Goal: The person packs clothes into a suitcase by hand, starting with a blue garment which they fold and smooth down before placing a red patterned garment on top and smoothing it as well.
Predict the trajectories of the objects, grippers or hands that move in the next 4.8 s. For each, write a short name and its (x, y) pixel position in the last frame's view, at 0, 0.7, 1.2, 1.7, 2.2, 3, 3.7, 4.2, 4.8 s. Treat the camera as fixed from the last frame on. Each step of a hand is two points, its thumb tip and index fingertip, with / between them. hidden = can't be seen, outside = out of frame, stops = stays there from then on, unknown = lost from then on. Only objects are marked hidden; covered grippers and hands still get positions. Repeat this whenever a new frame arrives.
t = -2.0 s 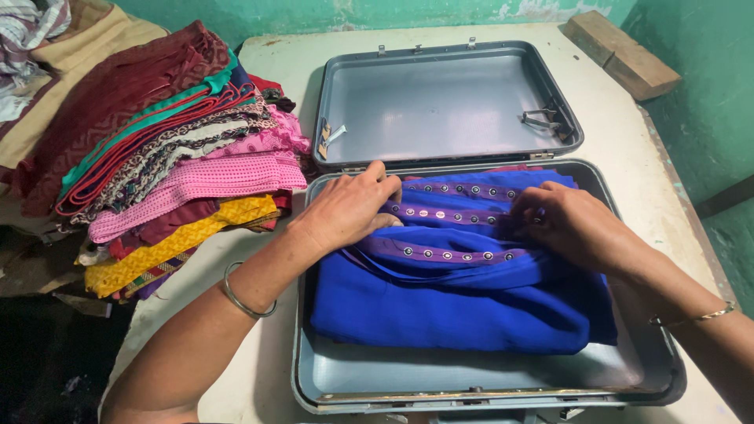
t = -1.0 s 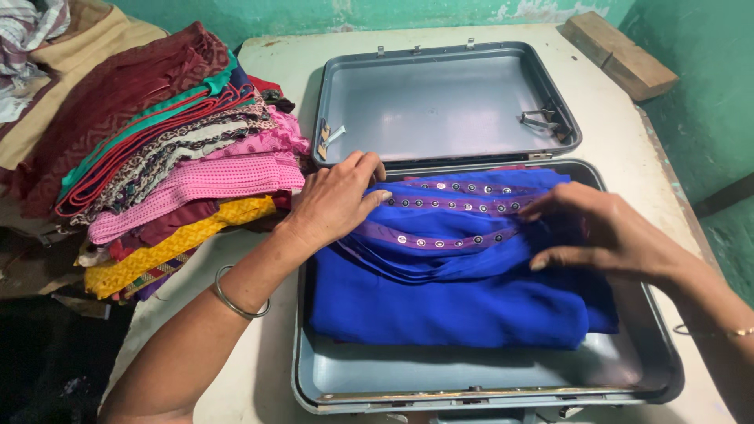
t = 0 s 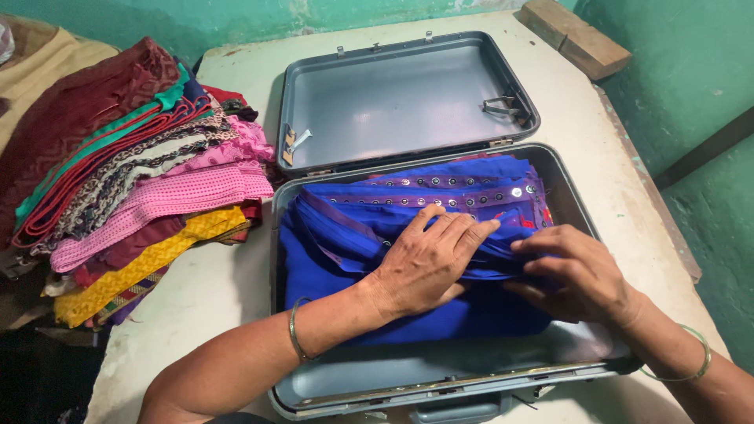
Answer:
left hand: (465, 287)/(493, 219) (474, 256)/(496, 186) (472, 231)/(491, 205) (481, 235)/(494, 169) (476, 221)/(487, 188) (462, 198)/(463, 157) (345, 282)/(370, 177) (429, 271)/(431, 170) (337, 204)/(344, 175)
right hand: (519, 277)/(537, 261) (533, 223)/(537, 197) (532, 212)/(539, 182) (539, 222)/(542, 192) (506, 254)/(512, 200) (506, 227)/(510, 168) (511, 200)/(517, 156) (517, 229)/(506, 187) (533, 177)/(533, 147)

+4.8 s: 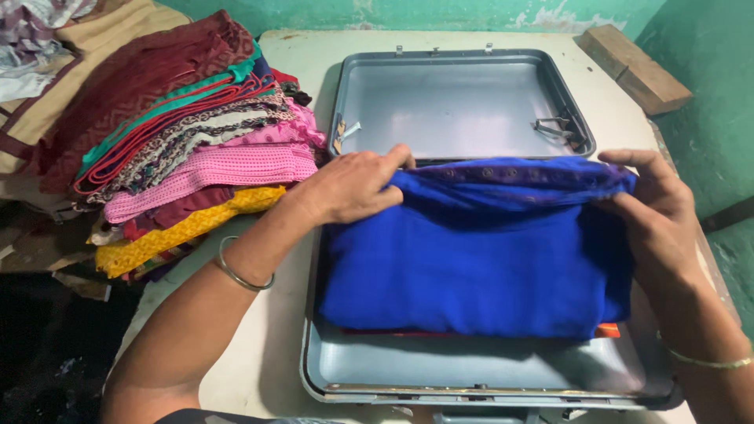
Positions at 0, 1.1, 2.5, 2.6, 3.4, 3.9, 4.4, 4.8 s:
blue garment with purple trim: (476, 250) (480, 255) (472, 265) (468, 261) (477, 253) (472, 247) (489, 271) (484, 261)
left hand: (398, 190)/(406, 163) (362, 234)/(332, 228) (434, 253)/(428, 198) (434, 252)/(425, 196) (427, 238)/(396, 183) (416, 228)/(387, 179) (535, 364)/(527, 281) (543, 310)/(567, 273)
right hand: (601, 190)/(606, 160) (483, 355)/(482, 288) (506, 312)/(515, 242) (486, 311)/(487, 243) (553, 208)/(577, 175) (601, 191)/(614, 173) (709, 162)/(690, 150) (702, 162)/(684, 153)

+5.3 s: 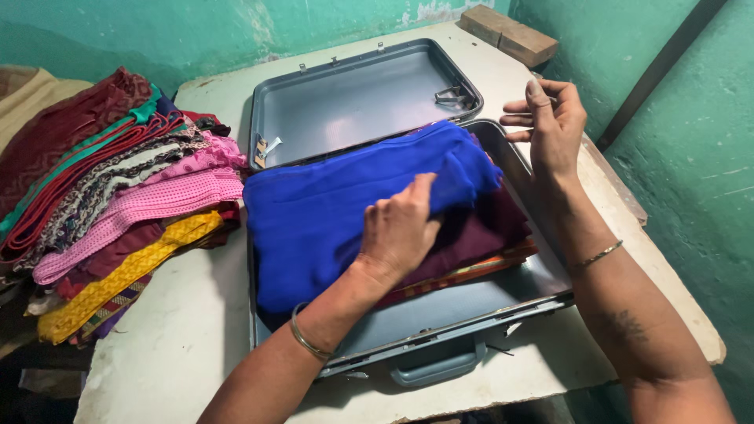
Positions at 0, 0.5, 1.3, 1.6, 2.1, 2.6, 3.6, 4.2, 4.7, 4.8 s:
blue garment with purple trim: (368, 210) (348, 214) (378, 219) (379, 215) (377, 215) (380, 198) (393, 193) (388, 199) (387, 218) (384, 218)
left hand: (436, 220)/(429, 178) (422, 199)/(400, 162) (430, 223)/(411, 170) (387, 195)/(372, 154) (418, 213)/(401, 210) (463, 276)/(447, 215) (297, 256)/(263, 212) (270, 217)/(295, 216) (292, 253)/(296, 234) (286, 249)/(265, 211)
right hand: (536, 84)/(530, 88) (434, 247)/(428, 240) (462, 181)/(451, 189) (469, 166)/(456, 183) (457, 188)/(451, 189) (464, 152)/(454, 156) (483, 171)/(479, 171) (478, 176)/(474, 174) (479, 184)/(478, 176) (483, 179)/(486, 172)

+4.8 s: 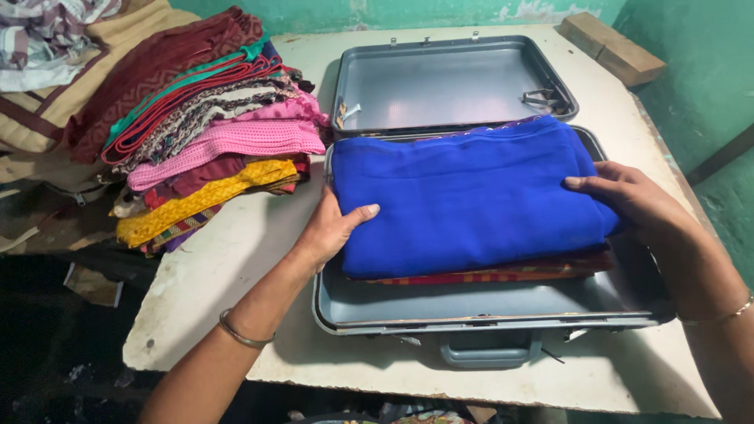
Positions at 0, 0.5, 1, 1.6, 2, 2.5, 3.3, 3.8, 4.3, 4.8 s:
left hand: (374, 208)/(356, 170) (437, 221)/(438, 175) (446, 226)/(442, 173) (435, 219)/(406, 157) (419, 209)/(389, 155) (421, 192)/(389, 136) (515, 236)/(517, 179) (501, 239)/(512, 182) (491, 235)/(488, 187) (423, 196)/(410, 147)
right hand: (578, 182)/(577, 177) (479, 212)/(475, 175) (470, 211)/(498, 147) (513, 181)/(564, 136) (544, 156)/(574, 139) (568, 138)/(573, 118) (514, 165)/(530, 125) (474, 209)/(483, 144) (478, 192)/(498, 148) (497, 187)/(546, 135)

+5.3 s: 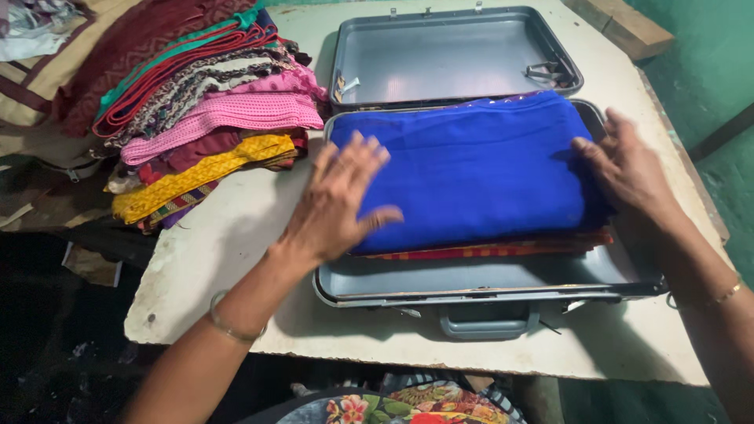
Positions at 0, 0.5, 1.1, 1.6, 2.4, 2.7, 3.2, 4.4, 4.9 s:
left hand: (399, 218)/(380, 153) (379, 226)/(400, 198) (376, 224)/(406, 196) (358, 266)/(391, 193) (428, 197)/(411, 133) (417, 187)/(393, 127) (391, 157)/(369, 116) (373, 161)/(361, 164) (379, 148)/(380, 152)
right hand: (577, 145)/(613, 111) (422, 306)/(406, 263) (505, 249)/(508, 241) (607, 217)/(626, 194) (495, 169)/(522, 110) (521, 157)/(566, 111) (542, 143)/(575, 116) (567, 124)/(550, 133) (552, 135)/(539, 153)

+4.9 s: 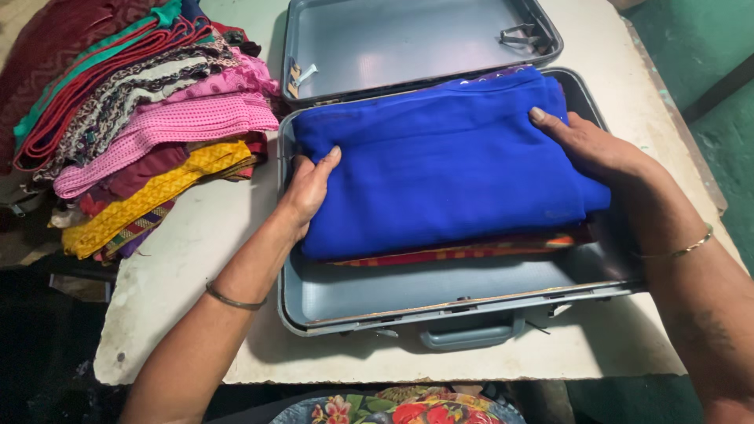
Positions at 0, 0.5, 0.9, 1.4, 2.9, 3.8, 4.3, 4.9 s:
blue garment with purple trim: (443, 167) (450, 174) (438, 172) (446, 171) (458, 172) (456, 177) (450, 181) (453, 172)
left hand: (338, 148)/(344, 148) (347, 166)/(288, 130) (379, 273)/(375, 202) (355, 231)/(379, 198) (332, 252)/(363, 204) (420, 200)/(410, 140) (413, 193)/(379, 126) (248, 96)/(198, 54)
right hand: (533, 113)/(522, 130) (559, 113)/(581, 130) (518, 123)/(552, 71) (426, 207)/(440, 129) (573, 275)/(579, 260) (448, 194)/(472, 118) (496, 159)/(548, 92) (520, 128)/(560, 91)

